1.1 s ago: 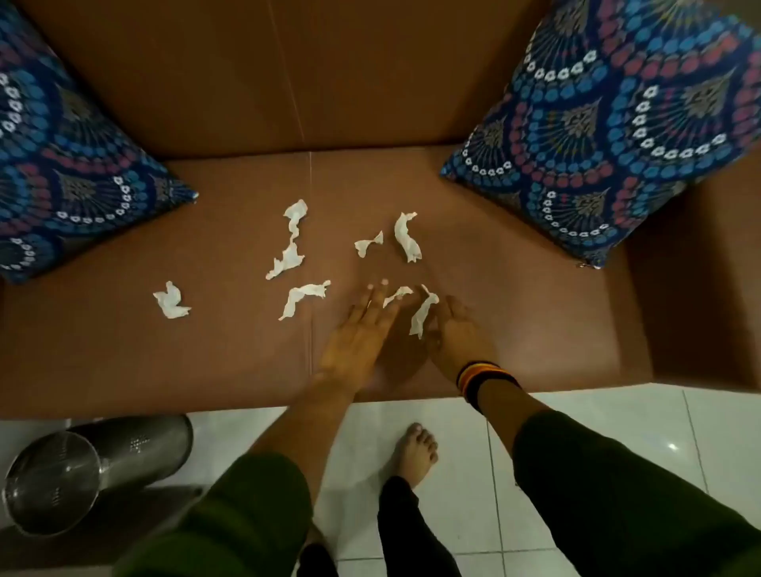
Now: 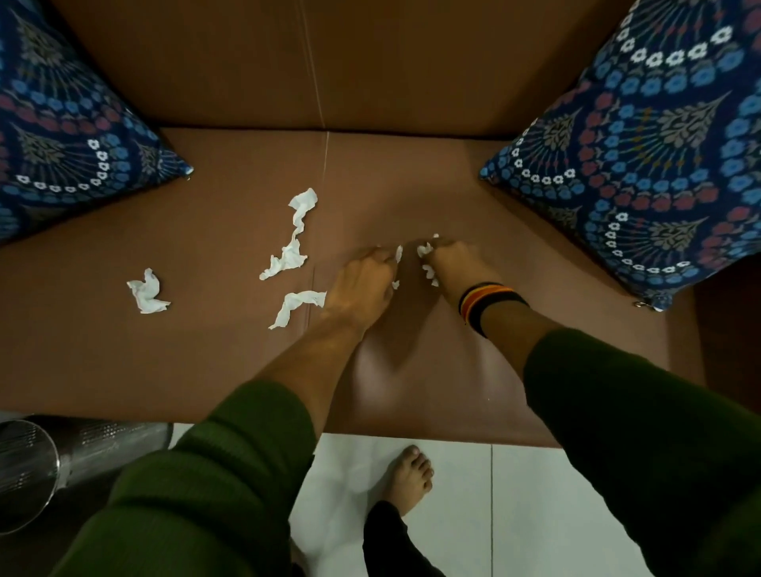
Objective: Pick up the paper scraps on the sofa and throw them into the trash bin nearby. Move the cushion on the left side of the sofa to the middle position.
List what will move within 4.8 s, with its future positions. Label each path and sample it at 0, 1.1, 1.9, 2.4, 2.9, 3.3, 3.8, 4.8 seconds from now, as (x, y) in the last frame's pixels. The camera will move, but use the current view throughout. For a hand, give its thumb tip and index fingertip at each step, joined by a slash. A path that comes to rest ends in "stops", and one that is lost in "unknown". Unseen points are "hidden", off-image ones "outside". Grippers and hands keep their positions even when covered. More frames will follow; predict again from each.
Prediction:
white paper scrap: (147, 293) (147, 293) (147, 293) (147, 293) (147, 293) (147, 293) (153, 309) hidden
long twisted white paper scrap: (295, 234) (295, 234) (295, 234) (295, 234) (301, 232) (298, 234) (259, 292) outside
curved white paper scrap: (296, 303) (296, 303) (296, 303) (296, 303) (304, 309) (194, 287) (161, 305) outside
tiny white paper scrap: (395, 285) outside hidden hidden hidden hidden hidden hidden
thin white paper strip: (429, 275) outside hidden hidden hidden hidden hidden hidden
left hand: (383, 276)/(389, 267) outside outside (208, 344)/(221, 310) (281, 343)/(291, 321) (172, 298)/(173, 274) (122, 330)/(141, 321) outside
right hand: (438, 268)/(432, 260) outside outside (268, 321)/(267, 269) (303, 268)/(300, 258) (317, 253)/(314, 229) (253, 291)/(265, 291) outside

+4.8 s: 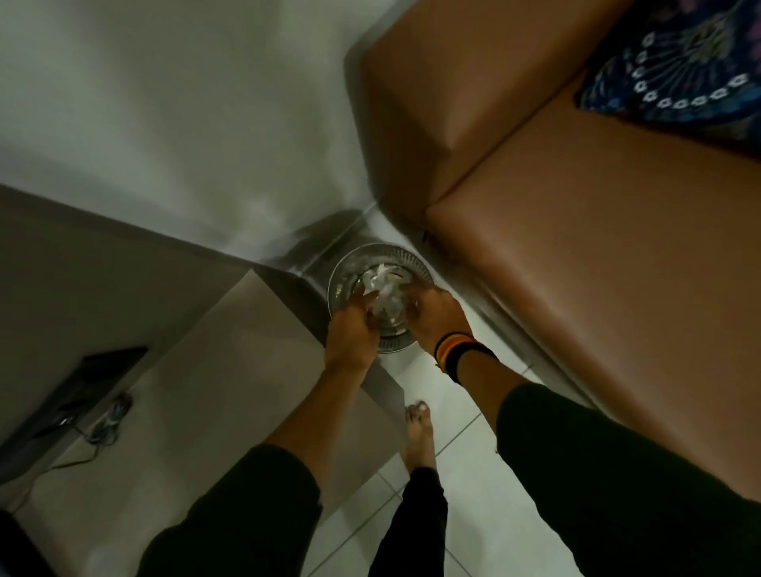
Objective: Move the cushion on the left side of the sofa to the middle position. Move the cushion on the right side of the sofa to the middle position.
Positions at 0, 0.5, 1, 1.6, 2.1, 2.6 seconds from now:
blue patterned cushion: (684, 69) (684, 69) outside outside outside outside
left hand: (374, 306)/(378, 289) (626, 188)/(592, 137) outside outside outside outside
right hand: (409, 301)/(402, 291) outside outside outside outside outside

